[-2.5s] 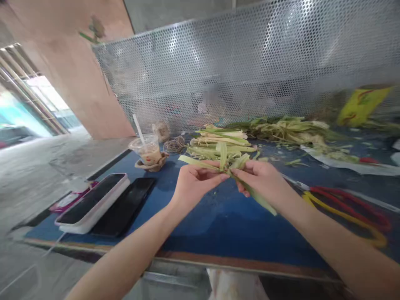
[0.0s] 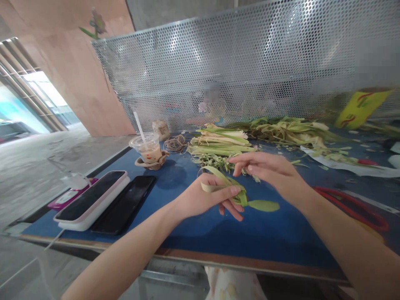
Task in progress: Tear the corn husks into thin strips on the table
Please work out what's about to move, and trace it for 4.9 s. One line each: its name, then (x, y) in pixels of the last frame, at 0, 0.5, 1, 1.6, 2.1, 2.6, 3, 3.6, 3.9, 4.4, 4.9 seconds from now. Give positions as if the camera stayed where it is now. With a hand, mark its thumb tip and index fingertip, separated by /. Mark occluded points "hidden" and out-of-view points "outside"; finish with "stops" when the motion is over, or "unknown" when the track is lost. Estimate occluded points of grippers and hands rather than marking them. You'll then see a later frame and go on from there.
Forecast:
green corn husk piece: (235, 188) (237, 195) (235, 194) (231, 188) (231, 187) (229, 185) (229, 182) (228, 181) (228, 182) (222, 169) (225, 171)
left hand: (245, 190)/(243, 208) (249, 199)/(242, 210) (241, 189)/(237, 204) (236, 184)/(228, 200) (230, 181)/(227, 192) (229, 181)/(228, 193) (226, 182)/(225, 192) (230, 181)/(225, 196) (229, 182)/(225, 195) (222, 166)/(219, 179) (225, 167)/(221, 179)
right hand: (246, 169)/(230, 165) (238, 185)/(226, 183) (240, 189)/(221, 186) (238, 189)/(235, 194) (237, 189)/(225, 187) (238, 186)/(222, 182) (239, 190)/(234, 192) (237, 192)/(234, 197) (236, 186)/(230, 187) (230, 186)/(242, 194) (229, 181)/(230, 186)

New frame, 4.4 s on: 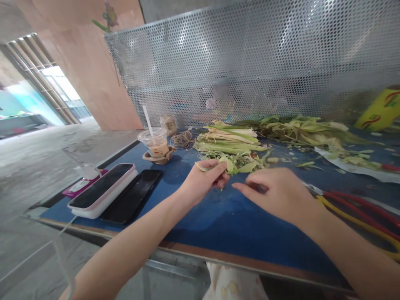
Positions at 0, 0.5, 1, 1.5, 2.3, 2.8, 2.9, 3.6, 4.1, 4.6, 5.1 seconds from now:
green corn husk piece: (230, 167) (233, 169) (231, 165) (230, 163) (235, 169) (240, 180) (242, 178) (236, 172) (238, 170) (236, 177) (240, 175)
left hand: (230, 163)/(226, 176) (233, 164)/(228, 177) (227, 160)/(226, 172) (232, 162)/(226, 167) (238, 176)/(231, 178) (249, 188)/(239, 190) (247, 184)/(239, 190) (242, 172)/(230, 181) (240, 175)/(229, 181) (245, 187)/(233, 190) (250, 185)/(240, 193)
right hand: (237, 184)/(249, 194) (237, 179)/(237, 185) (247, 179)/(252, 188) (253, 179)/(260, 188) (247, 164)/(248, 169) (240, 172)/(242, 176) (242, 170)/(245, 170) (243, 178)/(253, 178) (238, 186)/(249, 195) (255, 163)/(253, 168) (242, 175)/(246, 181)

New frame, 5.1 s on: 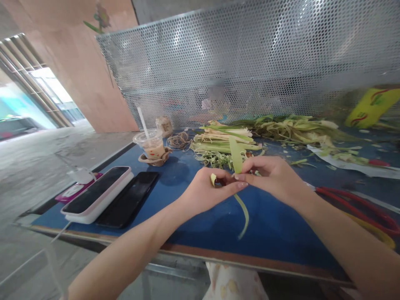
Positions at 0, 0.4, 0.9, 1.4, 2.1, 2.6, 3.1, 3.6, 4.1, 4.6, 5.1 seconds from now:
green corn husk piece: (236, 175) (235, 177) (231, 177) (236, 174) (238, 169) (242, 166) (238, 168) (232, 171) (236, 175) (230, 172) (233, 174)
left hand: (246, 184)/(236, 192) (244, 193)/(233, 199) (239, 183)/(227, 191) (230, 181)/(234, 171) (233, 181)/(220, 163) (235, 181)/(225, 171) (236, 190)/(246, 178) (230, 180)/(238, 179) (242, 186)/(244, 193) (232, 168)/(235, 180) (234, 173)/(229, 182)
right hand: (237, 175)/(242, 180) (238, 170)/(239, 178) (240, 182)/(240, 181) (242, 172)/(237, 168) (237, 172)/(243, 176) (244, 160)/(244, 165) (240, 168)/(236, 168) (235, 174)/(233, 173) (235, 172)/(236, 172) (238, 174)/(243, 170) (239, 181)/(243, 186)

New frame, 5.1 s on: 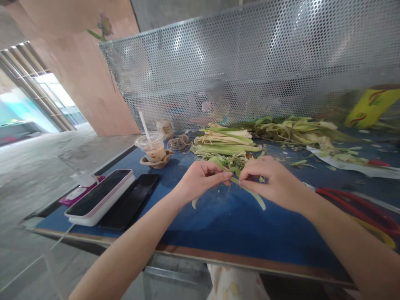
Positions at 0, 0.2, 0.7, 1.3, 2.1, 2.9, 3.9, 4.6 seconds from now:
green corn husk piece: (233, 176) (234, 174) (228, 180) (234, 180) (234, 176) (235, 173) (234, 174) (229, 184)
left hand: (233, 175)/(229, 184) (233, 178)/(228, 183) (235, 183)/(225, 191) (240, 189)/(237, 197) (233, 186)/(223, 166) (229, 180)/(228, 173) (236, 182)/(239, 187) (235, 191)/(232, 195)
right hand: (239, 182)/(243, 187) (243, 175)/(243, 178) (239, 182)/(240, 188) (233, 178)/(239, 180) (233, 182)/(236, 179) (238, 173)/(236, 177) (239, 170)/(234, 170) (241, 184)/(247, 189)

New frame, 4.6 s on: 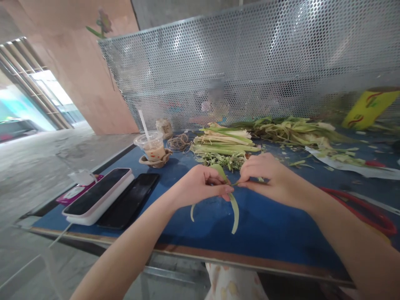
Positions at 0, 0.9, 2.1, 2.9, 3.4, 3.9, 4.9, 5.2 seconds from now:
green corn husk piece: (229, 183) (230, 176) (233, 175) (232, 174) (232, 176) (224, 171) (229, 167) (232, 167)
left hand: (234, 190)/(232, 194) (233, 187)/(236, 170) (233, 176)/(233, 179) (237, 180)/(232, 188) (244, 190)/(240, 197) (228, 162)/(230, 168) (232, 172)/(232, 164) (232, 172)/(229, 165)
right hand: (241, 183)/(246, 189) (233, 180)/(235, 181) (236, 178)/(235, 154) (232, 174)/(234, 172) (230, 178)/(232, 159) (248, 185)/(232, 182) (239, 170)/(236, 172) (235, 170)/(234, 170)

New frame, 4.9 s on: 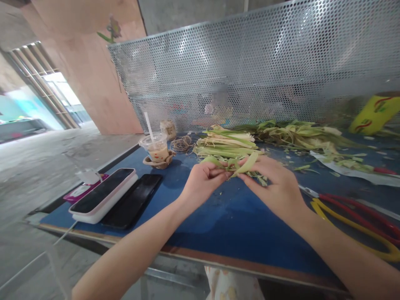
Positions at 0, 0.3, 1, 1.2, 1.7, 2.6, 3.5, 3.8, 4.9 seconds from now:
green corn husk piece: (233, 170) (236, 170) (229, 177) (229, 181) (231, 175) (231, 173) (232, 176) (232, 179) (240, 195)
left hand: (236, 175)/(236, 167) (236, 175)/(233, 168) (232, 173)/(229, 172) (234, 174)/(231, 174) (236, 175)/(233, 175) (232, 175)/(230, 170) (241, 186)/(242, 190) (238, 185)/(236, 193) (244, 197)/(234, 213)
right hand: (243, 174)/(240, 175) (239, 173)/(238, 173) (247, 180)/(231, 177) (244, 186)/(231, 183) (236, 192)/(225, 191) (243, 177)/(235, 170) (239, 179)/(241, 178) (244, 173)/(241, 174) (232, 184)/(233, 186)

